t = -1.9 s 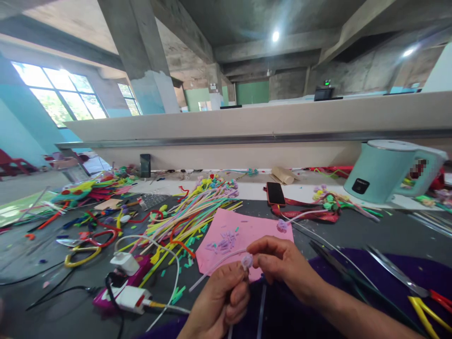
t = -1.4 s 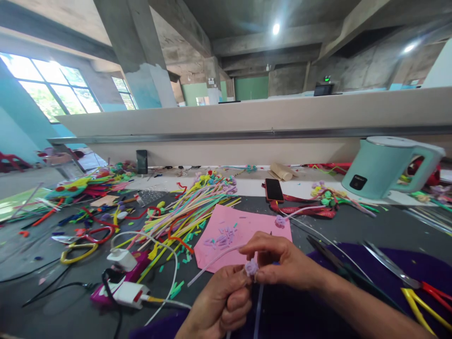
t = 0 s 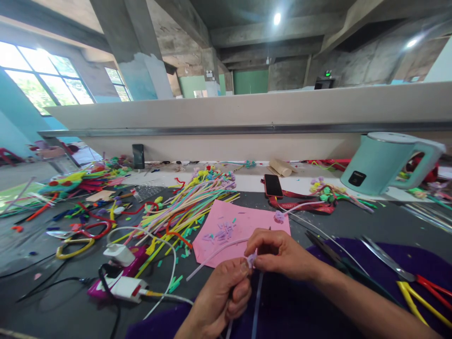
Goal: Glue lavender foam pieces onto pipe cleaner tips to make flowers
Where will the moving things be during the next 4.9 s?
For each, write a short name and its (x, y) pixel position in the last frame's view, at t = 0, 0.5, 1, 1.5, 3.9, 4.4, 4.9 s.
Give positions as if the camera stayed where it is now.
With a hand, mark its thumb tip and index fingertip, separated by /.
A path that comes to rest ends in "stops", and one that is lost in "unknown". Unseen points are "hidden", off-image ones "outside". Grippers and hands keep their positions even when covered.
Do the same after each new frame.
lavender pipe cleaner flower: (251, 261) (249, 256) (246, 252) (233, 247) (237, 256) (234, 259) (231, 256)
left hand: (250, 264)/(249, 276) (247, 262)/(247, 275) (242, 257)/(242, 272) (240, 255)/(233, 257) (244, 263)/(237, 270) (238, 267)/(232, 274) (236, 263)/(234, 274)
right hand: (254, 267)/(247, 260) (255, 261)/(245, 244) (250, 268)/(241, 250) (234, 285)/(232, 279) (436, 302)/(421, 283) unknown

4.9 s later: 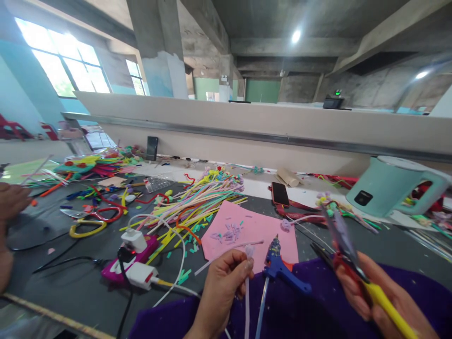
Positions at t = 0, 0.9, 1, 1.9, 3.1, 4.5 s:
lavender pipe cleaner flower: (249, 253) (253, 259) (252, 258) (247, 258) (235, 256) (265, 275)
scissors with yellow and red handles: hidden (276, 248) (275, 248) (273, 257) (271, 265) (279, 249)
left hand: (253, 260)/(251, 271) (257, 269)/(247, 251) (256, 268)/(247, 253) (252, 266)/(244, 250) (238, 264)/(237, 257) (267, 281)/(271, 282)

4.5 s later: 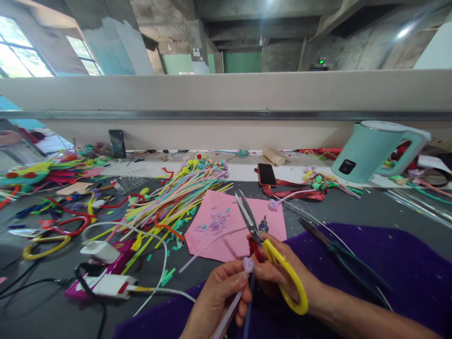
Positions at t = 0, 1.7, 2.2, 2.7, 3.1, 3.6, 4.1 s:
lavender pipe cleaner flower: (248, 266) hidden hidden hidden (219, 255) stops
scissors with yellow and red handles: (258, 239) (262, 240) (263, 238) (261, 243) (255, 256) (248, 272) (248, 271)
right hand: (255, 273)/(252, 250) (263, 274)/(252, 241) (266, 266)/(253, 243) (262, 272)/(251, 249) (255, 295)/(247, 250) (256, 311)/(242, 254) (255, 302)/(242, 254)

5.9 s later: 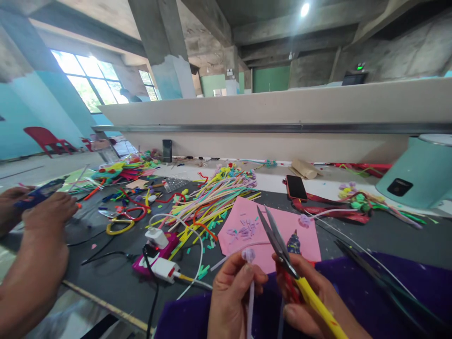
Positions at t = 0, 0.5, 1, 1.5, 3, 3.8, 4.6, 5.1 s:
lavender pipe cleaner flower: (249, 256) (249, 260) (270, 265) (260, 258) (244, 251) (243, 258) (240, 260) (236, 260)
scissors with yellow and red handles: (290, 269) (278, 266) (288, 267) (288, 257) (277, 264) (267, 273) (268, 276) (268, 277)
left hand: (254, 264)/(253, 259) (255, 268)/(250, 262) (270, 271)/(268, 265) (268, 264)/(263, 257) (248, 258)/(246, 263) (251, 263)/(250, 257) (249, 263)/(245, 257) (246, 265)/(241, 263)
right hand: (282, 315)/(274, 263) (264, 303)/(265, 318) (275, 308)/(264, 278) (275, 286)/(271, 251) (277, 291)/(267, 252) (274, 302)/(265, 262) (269, 309)/(262, 267) (270, 307)/(262, 268)

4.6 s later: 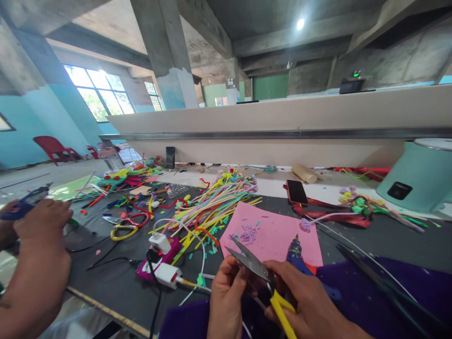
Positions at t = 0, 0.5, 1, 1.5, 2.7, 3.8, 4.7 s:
lavender pipe cleaner flower: (242, 263) (238, 263) (234, 258) (236, 260) (240, 268) (236, 263) (234, 259)
left hand: (250, 266)/(247, 261) (248, 267)/(243, 266) (242, 266)/(241, 269) (242, 265)/(242, 273) (245, 267)/(244, 266) (243, 268)/(240, 267) (241, 266)/(242, 268)
right hand: (271, 313)/(264, 271) (273, 311)/(264, 272) (277, 308)/(265, 278) (275, 297)/(266, 279) (276, 311)/(264, 271) (274, 312)/(262, 276) (274, 296)/(263, 272)

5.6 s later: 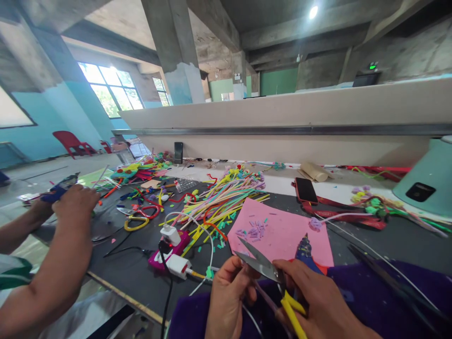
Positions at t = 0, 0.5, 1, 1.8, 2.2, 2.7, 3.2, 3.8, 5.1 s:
right hand: (285, 308)/(275, 267) (284, 310)/(274, 270) (284, 311)/(272, 272) (286, 318)/(271, 276) (285, 317)/(272, 277) (283, 316)/(272, 275) (283, 313)/(272, 275) (287, 309)/(274, 272) (287, 311)/(274, 275)

